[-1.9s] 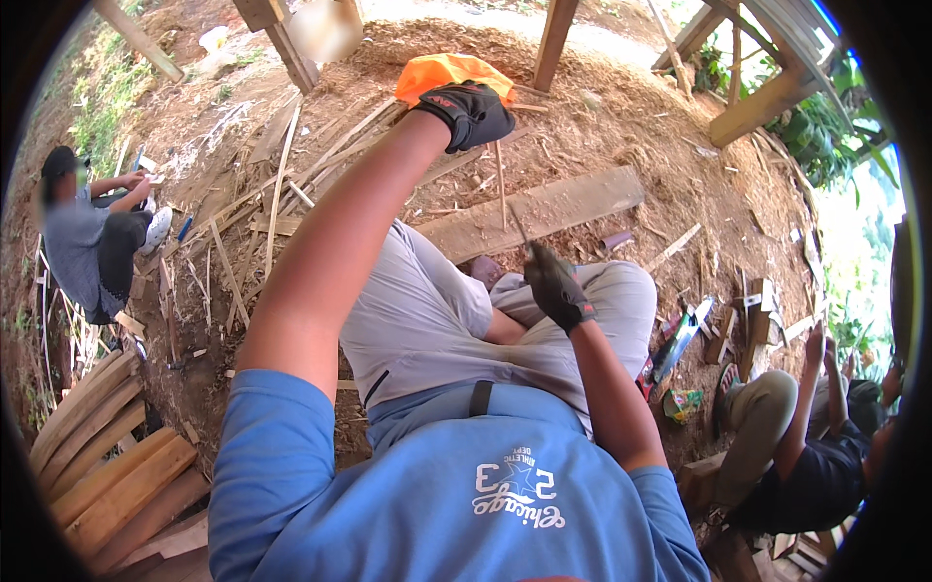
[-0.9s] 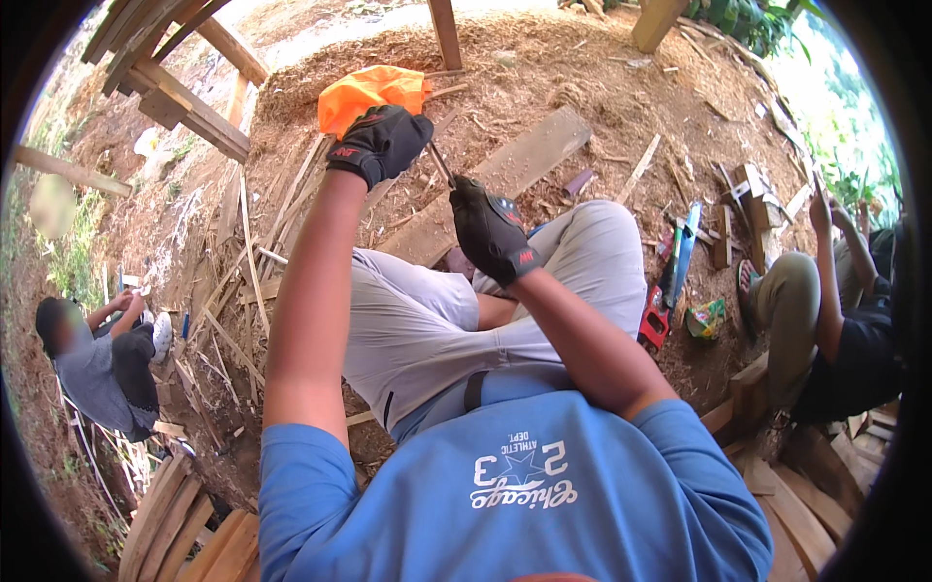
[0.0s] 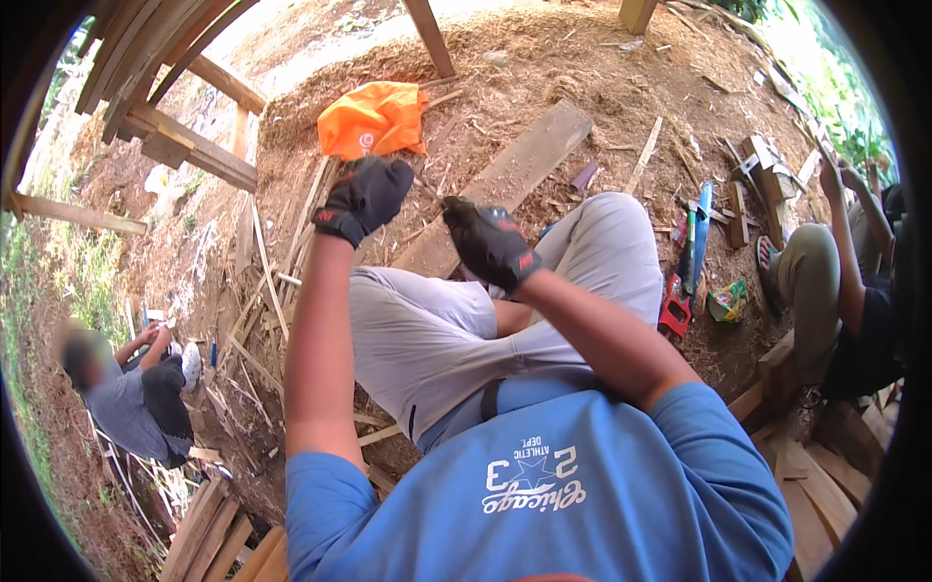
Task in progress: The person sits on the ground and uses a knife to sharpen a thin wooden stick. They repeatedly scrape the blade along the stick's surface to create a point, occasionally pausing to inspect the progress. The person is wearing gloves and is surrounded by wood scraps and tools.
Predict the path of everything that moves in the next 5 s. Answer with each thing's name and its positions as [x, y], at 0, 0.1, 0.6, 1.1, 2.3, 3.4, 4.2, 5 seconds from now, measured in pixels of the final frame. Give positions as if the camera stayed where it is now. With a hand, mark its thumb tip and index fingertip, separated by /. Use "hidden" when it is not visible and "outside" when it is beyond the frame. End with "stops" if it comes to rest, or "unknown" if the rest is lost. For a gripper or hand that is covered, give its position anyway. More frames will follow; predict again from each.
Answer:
thin wooden stick: [424, 186] [434, 188] [440, 199] [439, 212] [438, 215] [426, 221] [429, 229] [431, 218]
small knife: [437, 199] [444, 194] [451, 210] [462, 222] [491, 239] [434, 199] [431, 197] [434, 227]
left hand: [402, 172]/[386, 188] [405, 170]/[386, 193] [414, 185]/[392, 210] [411, 199]/[394, 223] [401, 216]/[386, 237] [398, 219]/[388, 231] [414, 232]/[409, 240] [392, 210]/[400, 210]
right hand: [456, 211]/[458, 217] [454, 219]/[454, 218] [470, 243]/[470, 234] [472, 237]/[471, 234] [503, 259]/[506, 259] [439, 228]/[444, 211] [445, 237]/[450, 223] [454, 245]/[450, 238]

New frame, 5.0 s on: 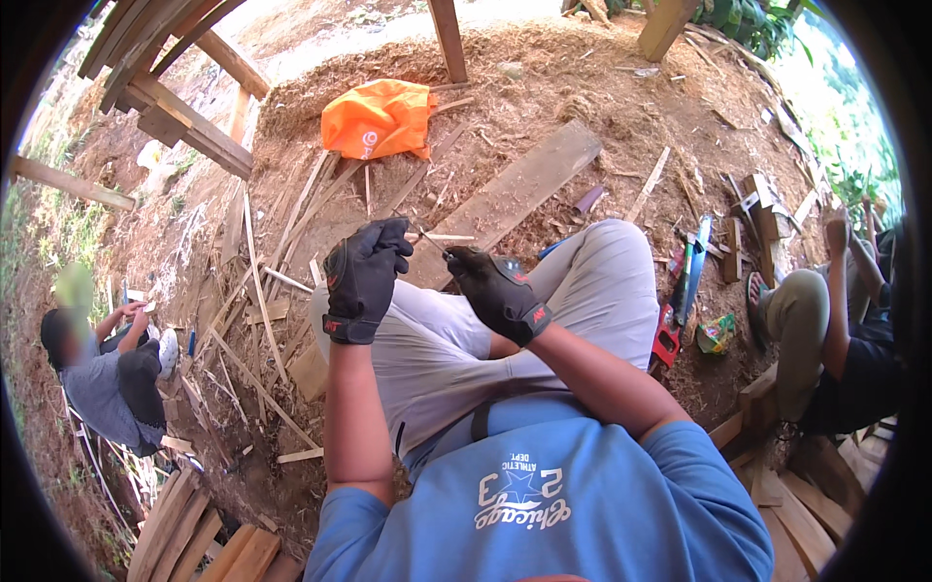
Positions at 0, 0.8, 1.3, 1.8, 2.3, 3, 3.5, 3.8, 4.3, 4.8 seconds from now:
thin wooden stick: [435, 237] [445, 242] [447, 240] [452, 238] [446, 238] [451, 237] [450, 235] [451, 231] [455, 229] [450, 236]
small knife: [435, 244] [465, 261] [475, 257] [490, 260] [490, 261] hidden hidden hidden hidden hidden
left hand: [396, 226]/[404, 226] [413, 237]/[418, 235] [409, 247]/[419, 238] [416, 248]/[420, 243] [414, 238]/[414, 238] [397, 244]/[407, 227] [405, 217]/[411, 222] [403, 211]/[408, 216] [408, 207]/[409, 214] [424, 229]/[423, 240]
right hand: [456, 266]/[451, 257] [480, 272]/[476, 264] [478, 272]/[481, 268] [484, 272]/[486, 270] [492, 274]/[493, 273] [495, 275]/[496, 276] [492, 275]/[492, 273] [498, 271]/[495, 266] stops

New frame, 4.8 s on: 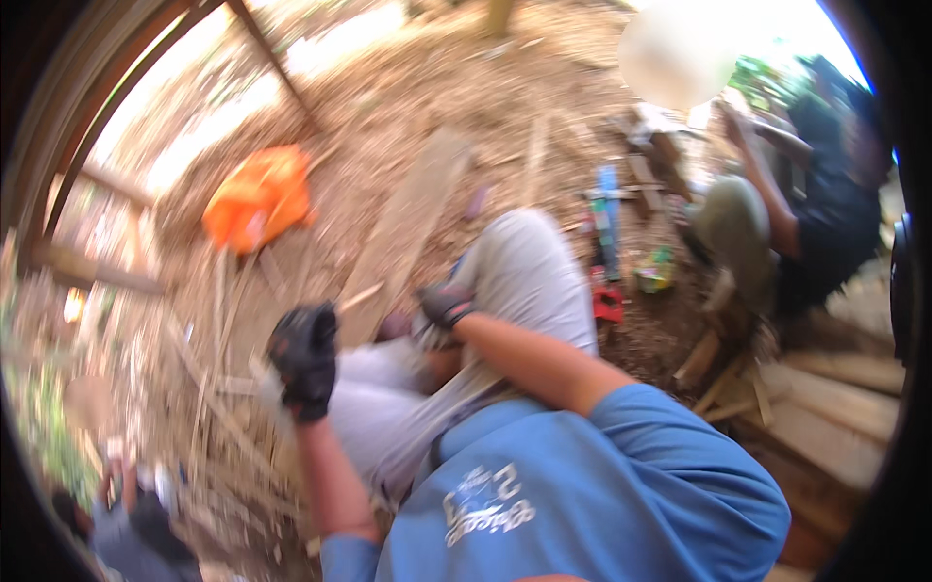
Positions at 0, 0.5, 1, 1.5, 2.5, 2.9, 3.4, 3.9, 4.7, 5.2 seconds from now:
thin wooden stick: [357, 298] [326, 278] [335, 275] [345, 282] [349, 287] [354, 294] [353, 291] [357, 290] [346, 290] [344, 291]
small knife: hidden [420, 286] [401, 262] [363, 277] [370, 281] [374, 289] [383, 288] [372, 286] [404, 298] [402, 287]
left hand: [328, 304]/[335, 311] [267, 264]/[312, 272] [288, 246]/[314, 257] [298, 247]/[327, 252] [299, 278]/[328, 280] [292, 289]/[323, 287] [291, 290]/[323, 289] [293, 290]/[325, 290] [284, 286]/[318, 286] [282, 293]/[315, 293]
right hand: [426, 297]/[427, 294] [424, 294]/[431, 293] [420, 286]/[412, 269] [381, 291]/[371, 272] [392, 304]/[383, 288] [390, 306]/[380, 289] [402, 311]/[395, 296] [398, 308]/[391, 299] [414, 304]/[409, 295] [409, 300]/[406, 291]

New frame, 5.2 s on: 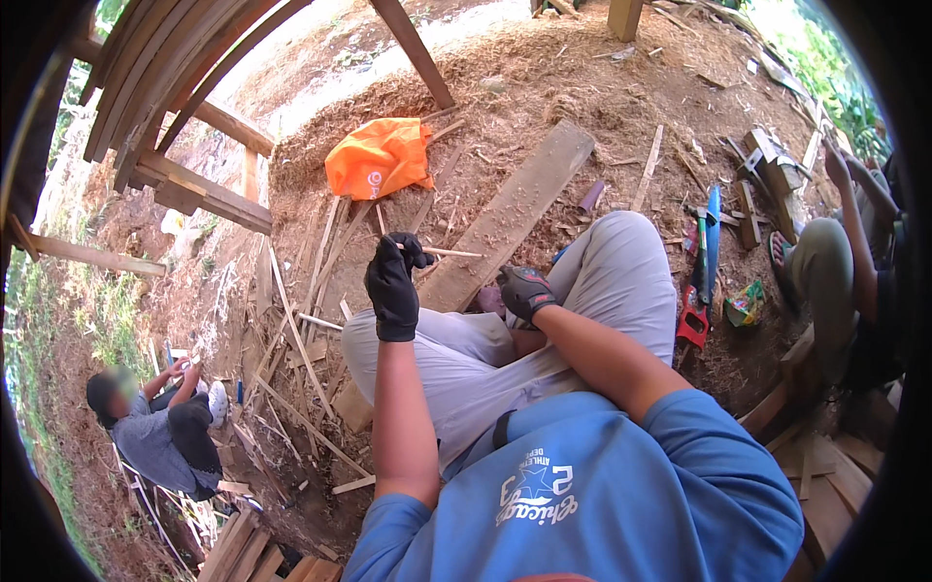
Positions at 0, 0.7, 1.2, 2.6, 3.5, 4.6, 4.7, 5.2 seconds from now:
small knife: [497, 268] [483, 263] [496, 272] [491, 279] [496, 274] [443, 244] [467, 253] [458, 252]
left hand: [384, 241]/[414, 249] [377, 241]/[409, 254] [377, 236]/[407, 242] [395, 247]/[418, 249] [394, 232]/[407, 237] [424, 224]/[412, 234] [423, 221]/[411, 233] [429, 227]/[418, 243]
right hand: [501, 280]/[500, 272] [494, 278]/[495, 276] [498, 280]/[501, 281] [489, 282]/[491, 278] [501, 284]/[501, 285] [465, 271]/[456, 248] [479, 275]/[473, 259] [474, 272]/[467, 259]

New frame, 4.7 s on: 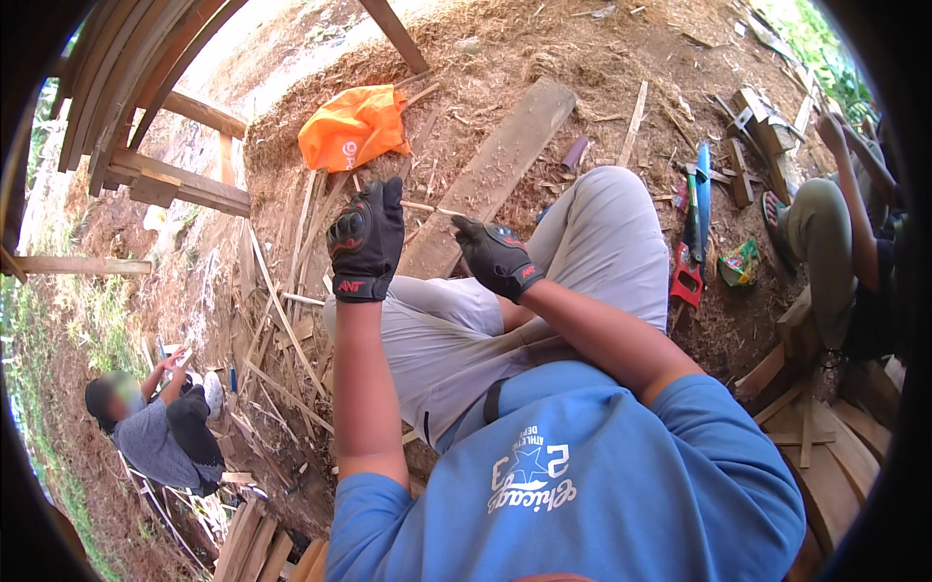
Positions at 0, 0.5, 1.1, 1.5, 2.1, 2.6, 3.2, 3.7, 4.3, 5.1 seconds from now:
small knife: [444, 215] [435, 214] [448, 217] [452, 225] [451, 225] [447, 223] [443, 224] [476, 234] [445, 224] [476, 235]
left hand: [394, 184]/[383, 198] [400, 190]/[391, 208] [408, 206]/[398, 217] [405, 208]/[397, 217] [401, 213]/[395, 219] [399, 212]/[392, 215] [390, 209]/[383, 218] [387, 203]/[382, 219] [378, 205]/[371, 212] [373, 200]/[369, 216]
right hand: [458, 237]/[452, 221] [453, 234]/[445, 222] [459, 237]/[452, 224] [461, 239]/[453, 227] [463, 245]/[454, 231] [469, 249]/[465, 233] [468, 241]/[464, 233] [482, 247]/[483, 245] [469, 244]/[468, 240] [482, 250]/[488, 249]

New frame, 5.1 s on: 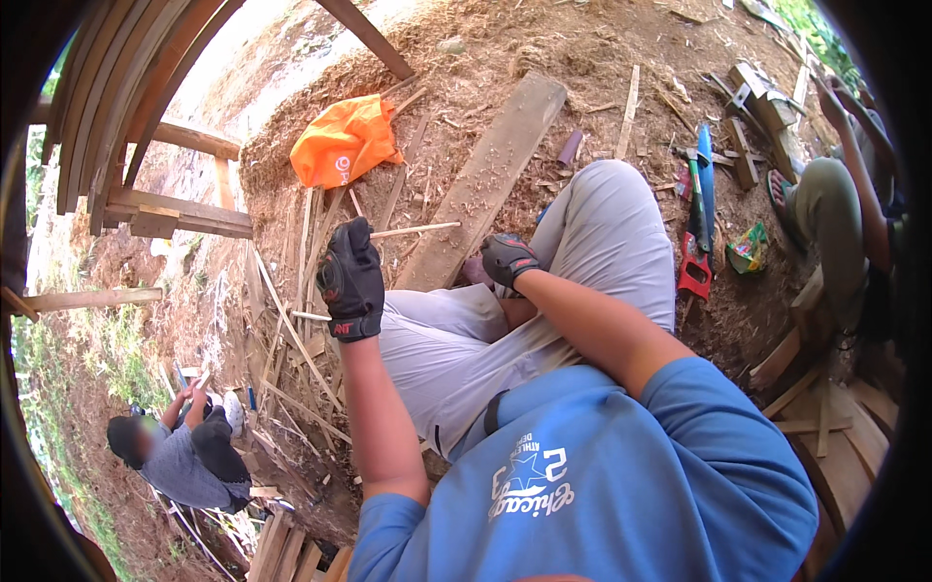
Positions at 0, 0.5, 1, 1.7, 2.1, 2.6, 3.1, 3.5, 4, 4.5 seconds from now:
small knife: [478, 242] [446, 236] [479, 240] [475, 242] [457, 241] [460, 237] [435, 234] [478, 244] [473, 242] [432, 235]
left hand: [362, 225]/[363, 238] [363, 219]/[364, 242] [362, 224]/[364, 244] [370, 218]/[370, 244] [372, 217]/[374, 248] [367, 212]/[372, 243] [371, 215]/[376, 247] [378, 204]/[380, 239] [370, 208]/[372, 247] [358, 212]/[372, 260]
right hand: [485, 256]/[491, 254] [455, 248]/[456, 248] [474, 266]/[474, 250] [471, 253]/[470, 252] [462, 255]/[461, 251] [461, 248]/[461, 247] [457, 257]/[460, 252] [488, 256]/[490, 253] [469, 252]/[472, 251] [452, 254]/[454, 251]

